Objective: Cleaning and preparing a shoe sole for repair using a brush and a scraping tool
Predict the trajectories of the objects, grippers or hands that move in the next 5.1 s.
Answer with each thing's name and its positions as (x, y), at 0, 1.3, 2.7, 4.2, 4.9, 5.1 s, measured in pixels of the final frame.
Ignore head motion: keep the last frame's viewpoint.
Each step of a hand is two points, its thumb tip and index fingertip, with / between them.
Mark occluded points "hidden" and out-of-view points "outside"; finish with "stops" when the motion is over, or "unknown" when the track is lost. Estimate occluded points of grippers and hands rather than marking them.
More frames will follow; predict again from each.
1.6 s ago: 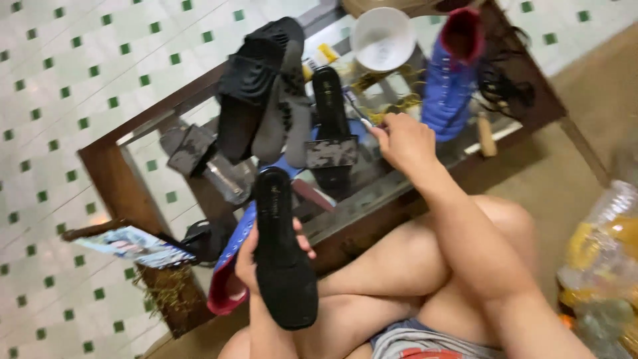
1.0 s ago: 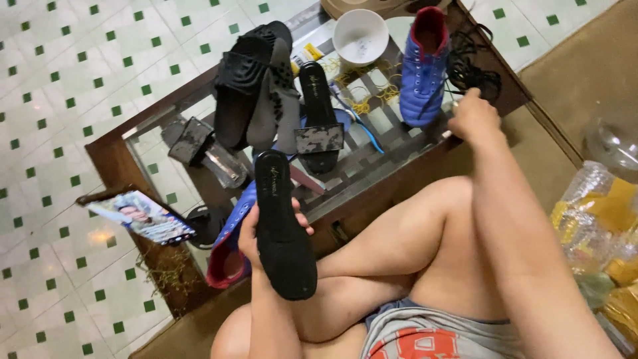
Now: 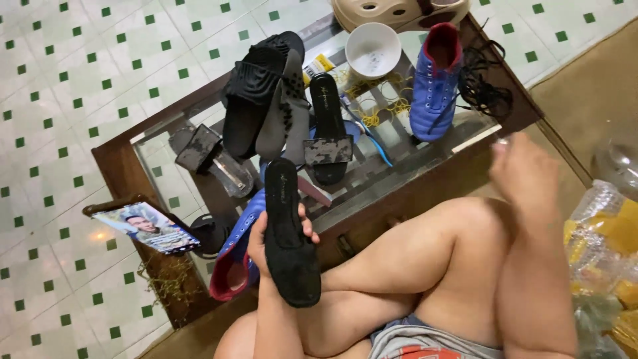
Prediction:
black shoe sole with worn tan underside: (289, 234) (297, 228) (301, 251) (291, 261) (290, 255) (296, 251)
wooden-handled scraping tool: hidden (468, 110) (340, 193) (326, 259) (314, 247) (315, 236)
wooden-handled awl: hidden (455, 138) (434, 143) stops
left hand: (264, 216)/(292, 195) (276, 209)/(288, 196) (288, 221)/(292, 216) (238, 234)/(286, 207) (239, 226)/(283, 203) (249, 221)/(293, 201)
right hand: (500, 147)/(516, 150) (466, 120)/(477, 113) (349, 199)/(337, 188) (336, 269)/(334, 253) (321, 256)/(322, 243) (321, 243)/(322, 231)

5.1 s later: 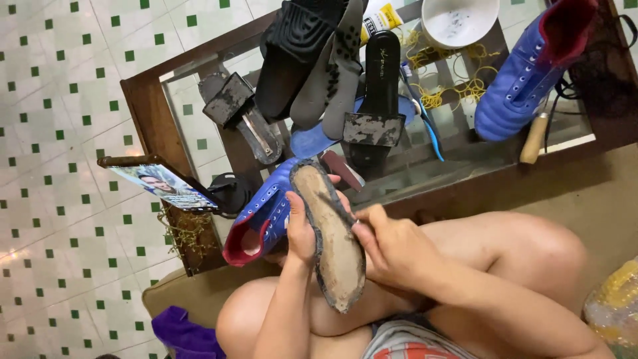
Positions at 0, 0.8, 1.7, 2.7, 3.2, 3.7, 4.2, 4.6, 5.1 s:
wooden-handled scraping tool: (354, 223) (358, 242) (356, 243) (368, 213) (361, 225) (357, 239) (362, 245) (358, 248) (359, 230)
left hand: (285, 193)/(336, 178) (273, 200)/(322, 173) (287, 206)/(334, 178) (279, 196)/(338, 178) (279, 195)/(336, 178) (281, 198)/(335, 180) (282, 198)/(336, 177) (287, 203)/(338, 179) (301, 208)/(348, 183)
right hand: (359, 233)/(362, 219) (364, 256)/(363, 241) (359, 256)/(361, 243) (376, 225)/(375, 213) (378, 238)/(366, 222) (367, 258)/(363, 239) (372, 267)/(364, 252) (370, 270)/(361, 256) (365, 247)/(363, 235)

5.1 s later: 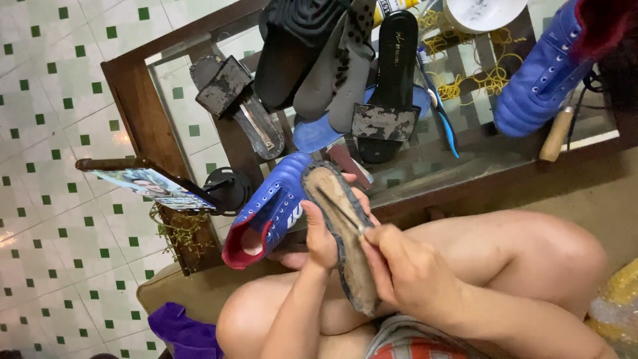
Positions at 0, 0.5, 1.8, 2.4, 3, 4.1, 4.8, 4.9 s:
black shoe sole with worn tan underside: (343, 237) (347, 243) (335, 239) (332, 233) (338, 242) (322, 216) (374, 141) (340, 182)
wooden-handled scraping tool: (365, 230) (370, 231) (383, 205) (364, 230) (373, 257) (359, 200) (452, 116) (401, 153)
left hand: (300, 205)/(351, 176) (298, 212)/(353, 179) (286, 189)/(348, 171) (279, 196)/(332, 165) (283, 194)/(342, 163) (260, 178)/(303, 141) (298, 204)/(333, 163) (311, 206)/(327, 194)
right hand: (370, 249)/(369, 237) (380, 248)/(379, 236) (390, 215)/(387, 198) (373, 251)/(370, 234) (381, 275)/(379, 262) (347, 228)/(355, 218) (435, 148)/(437, 130) (393, 178)/(388, 164)

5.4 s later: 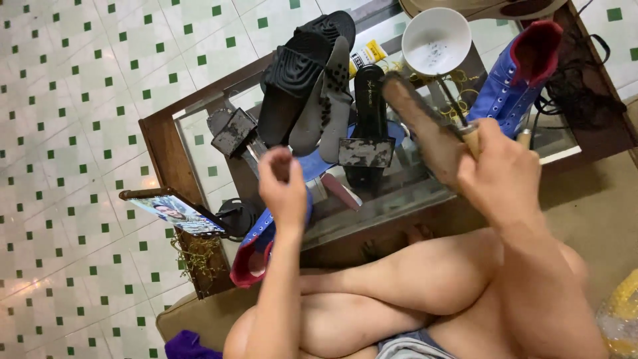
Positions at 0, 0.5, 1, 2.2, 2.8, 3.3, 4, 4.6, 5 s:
black shoe sole with worn tan underside: (429, 135) (438, 148) (450, 146) (435, 159) stops
black ribbed slide sandal: (291, 90) (285, 76) (341, 169) (328, 218) (352, 222) (328, 220) (322, 223) (330, 225) (324, 224)
wooden-handled scraping tool: (468, 131) (468, 142) (448, 136) (403, 167) (382, 175) (392, 240) (399, 316) (385, 307) (390, 319)
left hand: (295, 165)/(286, 153) (286, 79)/(283, 96) (345, 197)/(343, 203) (319, 216)/(313, 203) (337, 221)/(333, 194) (303, 210)/(332, 229) (301, 217)/(330, 234) (308, 221)/(337, 232) (301, 220)/(333, 226)
right hand: (471, 154)/(477, 135) (476, 162)/(485, 149) (431, 155)/(428, 143) (390, 179)/(387, 162) (358, 195)/(364, 172) (398, 261)/(396, 239) (410, 339)/(413, 323) (390, 321)/(388, 311) (395, 334)/(395, 322)

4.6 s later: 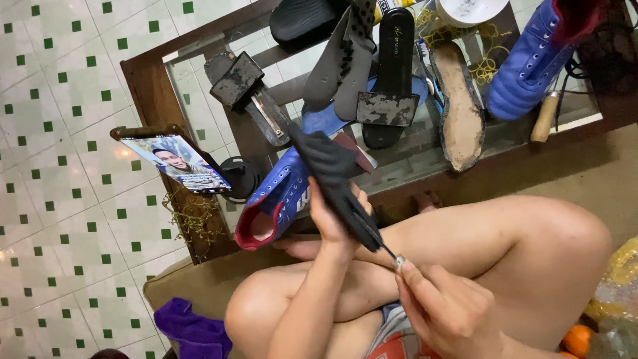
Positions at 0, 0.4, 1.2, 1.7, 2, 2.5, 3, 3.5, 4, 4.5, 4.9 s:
wooden-handled scraping tool: (400, 262) (405, 274) (410, 289) (409, 289) (404, 273) (410, 284) (394, 257) (389, 247) (388, 248) (384, 236) (385, 241)
right hand: (404, 276)/(403, 266) (410, 289)/(411, 276) (419, 302)/(418, 299) (412, 296)/(412, 287) (410, 288)/(410, 280) (415, 301)/(419, 296) (402, 272)/(403, 259) (395, 260)/(398, 250) (394, 265)/(398, 253) (387, 248)/(390, 239) (390, 255)/(390, 246)

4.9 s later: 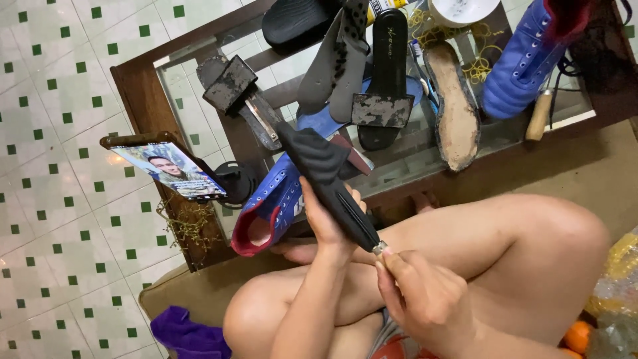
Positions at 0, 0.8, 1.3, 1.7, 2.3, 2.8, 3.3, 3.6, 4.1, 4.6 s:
black ribbed slide sandal: (326, 183) (327, 186) (328, 184) (323, 184) (318, 181) (306, 182) (302, 181) (300, 182) (294, 180) (300, 178)
wooden-handled scraping tool: (381, 248) (382, 247) (385, 249) (375, 233) (376, 224) (394, 183) (379, 207) (383, 234) (384, 251) (379, 239)
left hand: (300, 181)/(337, 196) (302, 185)/(343, 199) (302, 182)/(337, 193) (300, 183)/(336, 188) (294, 180)/(323, 175) (284, 177)/(311, 193) (279, 179)/(312, 190) (275, 180)/(311, 184) (271, 181)/(308, 183) (277, 179)/(315, 182)
right hand: (386, 262)/(386, 254) (386, 260)/(386, 254) (392, 263)/(393, 256) (380, 250)/(380, 241) (387, 247)/(384, 224) (413, 201)/(394, 169) (389, 218)/(375, 201) (394, 252)/(388, 235) (393, 268)/(387, 258) (384, 255)/(390, 251)

